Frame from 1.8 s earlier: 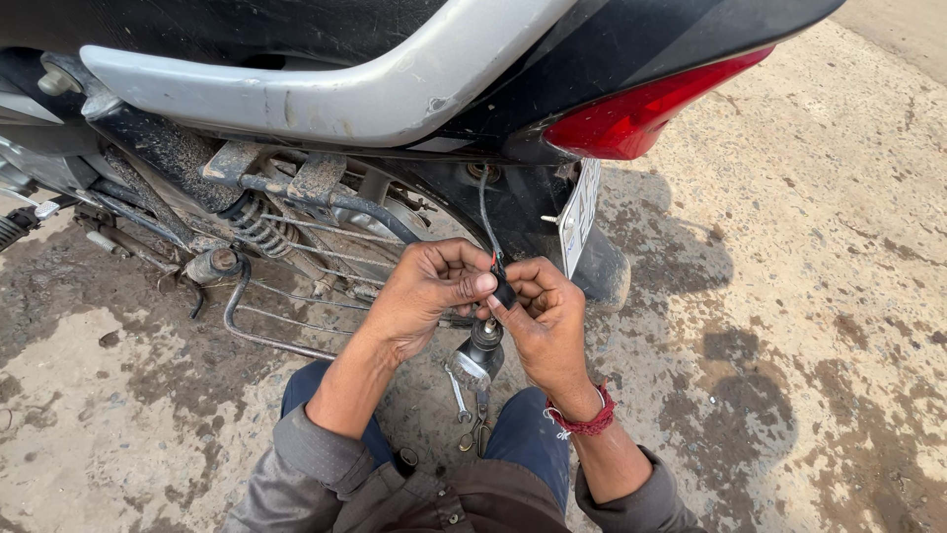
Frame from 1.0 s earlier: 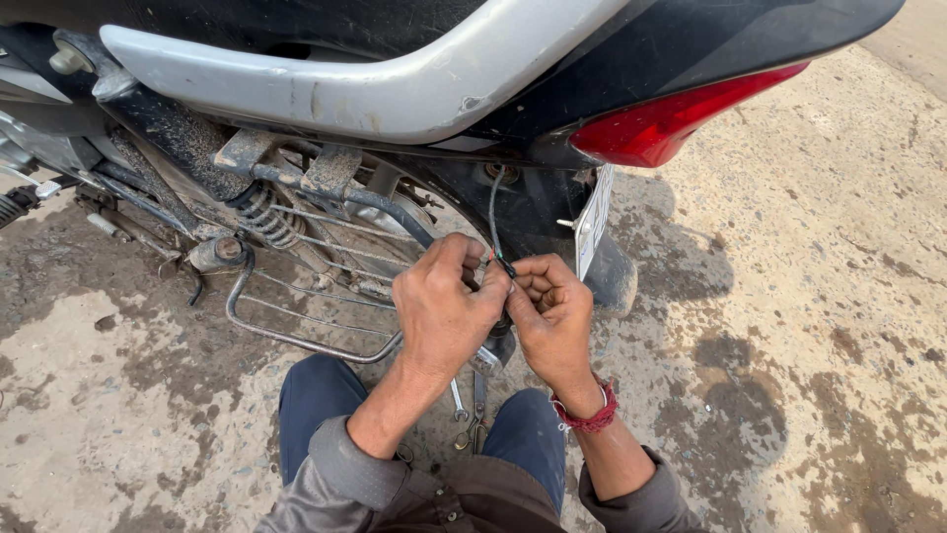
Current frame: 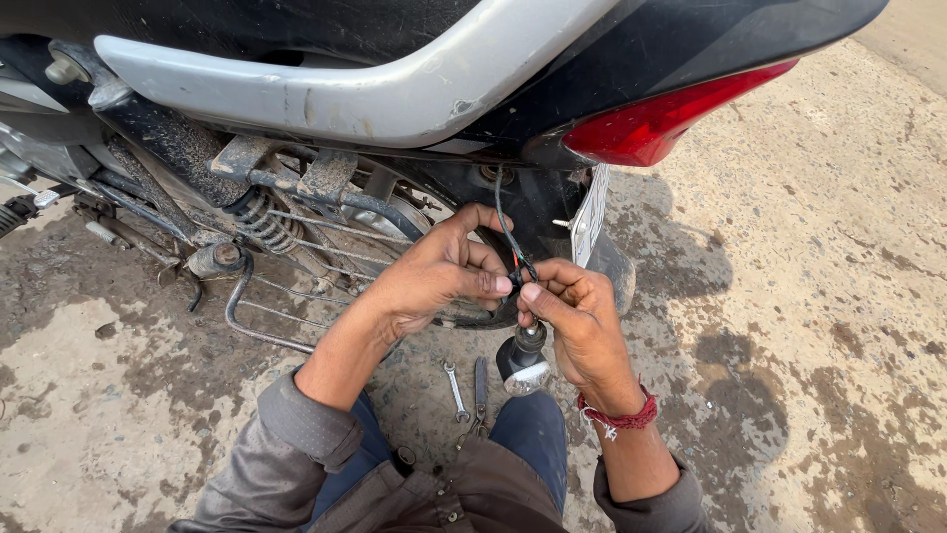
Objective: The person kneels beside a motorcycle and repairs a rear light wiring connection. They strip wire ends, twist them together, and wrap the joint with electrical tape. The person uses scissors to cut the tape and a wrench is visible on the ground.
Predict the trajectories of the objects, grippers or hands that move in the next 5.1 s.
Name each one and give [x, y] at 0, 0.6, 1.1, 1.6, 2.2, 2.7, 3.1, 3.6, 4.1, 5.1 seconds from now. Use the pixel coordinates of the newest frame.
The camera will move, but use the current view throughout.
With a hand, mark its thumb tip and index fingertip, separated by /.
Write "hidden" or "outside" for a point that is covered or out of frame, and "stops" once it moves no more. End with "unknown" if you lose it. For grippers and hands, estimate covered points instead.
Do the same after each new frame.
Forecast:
turn signal lamp: [524, 363] [514, 365] [517, 353] [514, 351] [504, 378] [499, 332] [487, 344] [514, 378] [521, 349] [505, 344]
left hand: [507, 283]/[508, 232] [485, 280]/[482, 293] [500, 276]/[500, 294] [515, 290]/[514, 288] [510, 277]/[516, 271] [501, 263]/[503, 244] [503, 259]/[515, 244] [521, 270]/[526, 276] [510, 285]/[510, 286] [502, 263]/[500, 240]
right hand: [527, 287]/[519, 277] [527, 289]/[523, 283] [518, 291]/[517, 283] [516, 292]/[516, 283] [525, 289]/[526, 281] [511, 284]/[520, 277] [523, 284]/[530, 274] [544, 282]/[542, 273] [526, 282]/[529, 275] [513, 286]/[519, 277]

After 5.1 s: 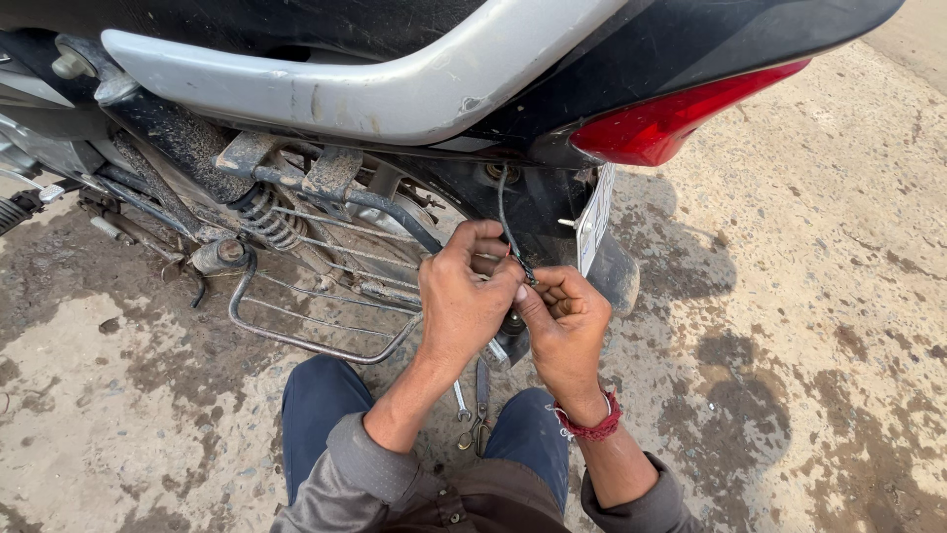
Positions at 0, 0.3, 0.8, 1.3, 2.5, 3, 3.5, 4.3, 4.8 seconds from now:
turn signal lamp: [507, 343] [496, 357] [512, 345] [504, 382] [499, 383] [499, 343] hidden hidden hidden
left hand: [505, 263]/[504, 240] [522, 254]/[530, 244] [515, 266]/[512, 256] [504, 275]/[516, 253] [507, 273]/[530, 283] [528, 268]/[531, 277] [507, 260]/[523, 263] [500, 242]/[514, 248] [504, 254]/[515, 257]
right hand: [516, 286]/[522, 277] [526, 287]/[535, 273] [518, 287]/[524, 269] [539, 289]/[547, 271] [522, 297]/[547, 286] [511, 297]/[521, 283] [515, 297]/[516, 280] [507, 291]/[509, 288] [499, 297]/[503, 293]

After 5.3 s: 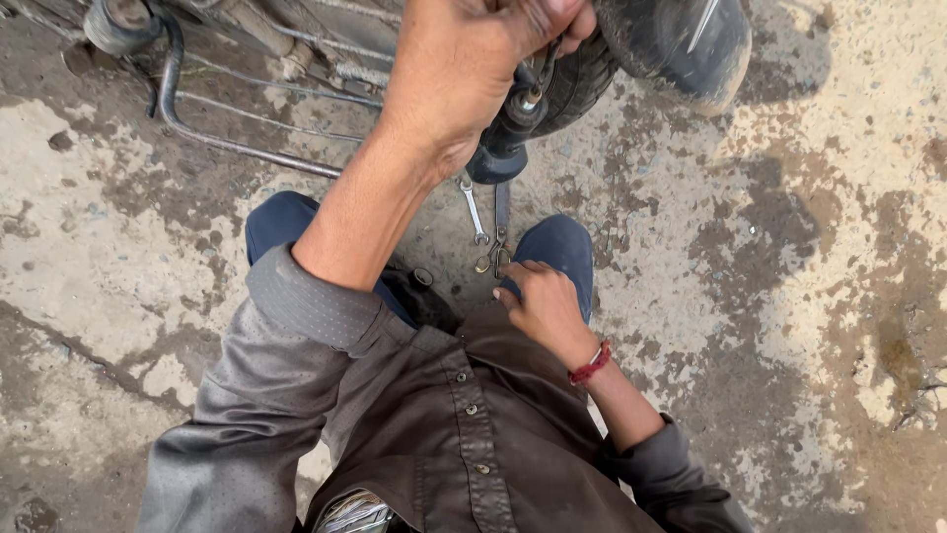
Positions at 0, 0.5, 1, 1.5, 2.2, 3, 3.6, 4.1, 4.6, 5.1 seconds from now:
turn signal lamp: [499, 148] [503, 159] [513, 127] [497, 116] [505, 122] [447, 110] stops
grey sheathed wire: [546, 67] outside outside outside outside outside stops
roll of black electrical tape: [422, 277] [412, 273] [472, 242] [482, 255] [492, 260] [554, 153] [472, 130] [441, 141] [508, 127] [539, 123]
left hand: [564, 2]/[575, 21] outside/[578, 6] outside outside/[548, 15] outside [539, 186]/[531, 103] [432, 153]/[436, 132] [400, 175]/[385, 180] [400, 143]/[403, 165] [444, 122]/[424, 116]
right hand: [498, 292]/[501, 271] [420, 281]/[425, 270] [470, 247]/[484, 255] [482, 262]/[495, 270] [494, 268]/[508, 277] [563, 203]/[531, 179] [450, 180]/[463, 158] [410, 175]/[450, 165] [439, 150]/[498, 139] [458, 176]/[517, 136]

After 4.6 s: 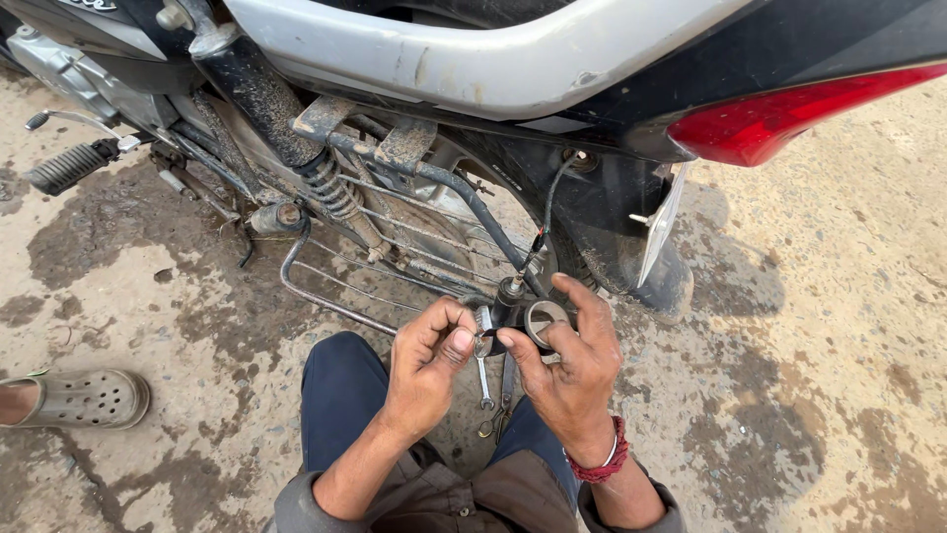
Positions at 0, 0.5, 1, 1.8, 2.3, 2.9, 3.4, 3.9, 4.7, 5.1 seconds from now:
turn signal lamp: [502, 312] [502, 312] [502, 312] [502, 312] [502, 312] [502, 312] [502, 312] [502, 312] [528, 319] [505, 322]
roll of black electrical tape: [546, 326] [568, 326] [571, 298] [489, 291] [506, 346] hidden hidden hidden [464, 439] [464, 439]
strip of black tape: hidden hidden hidden hidden hidden hidden [465, 300] [574, 376] [611, 322] [558, 248]
left hand: [474, 328]/[470, 342] [506, 318]/[492, 313] [461, 336]/[446, 336] [488, 333]/[465, 298] [471, 374]/[464, 367] [384, 495]/[426, 493] [424, 336]/[462, 293] [550, 427]/[580, 351] [560, 243]/[553, 239] [548, 266]/[545, 230]
right hand: [499, 335]/[539, 333] [511, 354]/[552, 332] [539, 311]/[564, 311] [494, 325]/[513, 316] [480, 395]/[502, 359] outside [455, 426]/[464, 412] [577, 375]/[552, 362] [613, 327]/[611, 327] [565, 252]/[562, 268]

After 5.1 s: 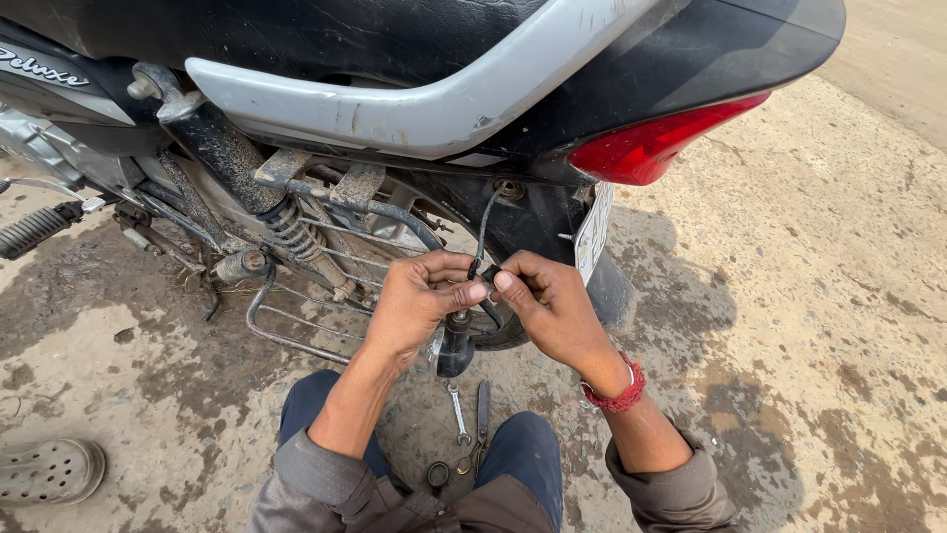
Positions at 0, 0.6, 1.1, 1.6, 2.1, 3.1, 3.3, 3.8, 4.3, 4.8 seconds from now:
turn signal lamp: [453, 349] [440, 351] [441, 360] [438, 359] [481, 385] [467, 364] [468, 361] [473, 352] [482, 333] [479, 346]
grey sheathed wire: [482, 232] [480, 237] [477, 243] [476, 241] [494, 235] [491, 234] [494, 234] [493, 230] [507, 222] [497, 227]
strip of black tape: [490, 275] [476, 278] [475, 280] [469, 281] [485, 281] [474, 286] [496, 274] [469, 264] [495, 263] [481, 268]
left hand: [484, 293]/[479, 262] [460, 279]/[474, 264] [468, 280]/[471, 265] [465, 268]/[477, 269] [479, 270]/[495, 248] [477, 264]/[465, 222] [482, 268]/[466, 225] [483, 272]/[446, 232] [452, 260]/[465, 245] [459, 267]/[453, 244]
right hand: [495, 279]/[497, 293] [484, 274]/[489, 290] [479, 276]/[484, 290] [475, 275]/[479, 290] [492, 269]/[486, 278] [523, 295]/[526, 284] [511, 288]/[499, 280] [492, 268]/[484, 283] [522, 257]/[507, 270] [509, 268]/[498, 280]

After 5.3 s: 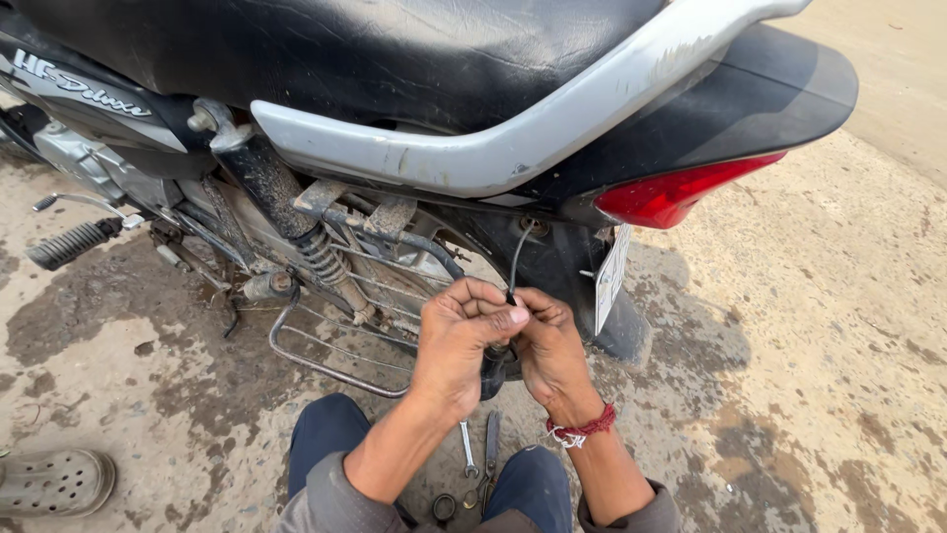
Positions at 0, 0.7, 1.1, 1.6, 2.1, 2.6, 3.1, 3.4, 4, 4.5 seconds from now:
turn signal lamp: [493, 370] [500, 374] [514, 378] [495, 374] [510, 415] [505, 383] [515, 384] [508, 388] [513, 390] [517, 391]
grey sheathed wire: [515, 264] [529, 256] [526, 264] stops
strip of black tape: [511, 299] [544, 306] [548, 310] [534, 311] [531, 322] [535, 320] [526, 311] [520, 312] [537, 320] [539, 321]
left hand: [519, 313]/[503, 301] [524, 297]/[530, 291] [529, 302]/[529, 300] [532, 305]/[539, 300] [541, 305]/[537, 311] [545, 301]/[538, 302] [522, 312]/[522, 285] [516, 321]/[512, 295] [557, 364]/[562, 325] [536, 313]/[548, 311]
right hand: [512, 311]/[507, 298] [535, 314]/[529, 300] [542, 314]/[545, 304] [548, 302]/[541, 304] [532, 313]/[523, 314] [546, 328]/[526, 322] [532, 330]/[527, 330] [529, 328]/[525, 324] [524, 339]/[535, 330] [531, 333]/[534, 328]

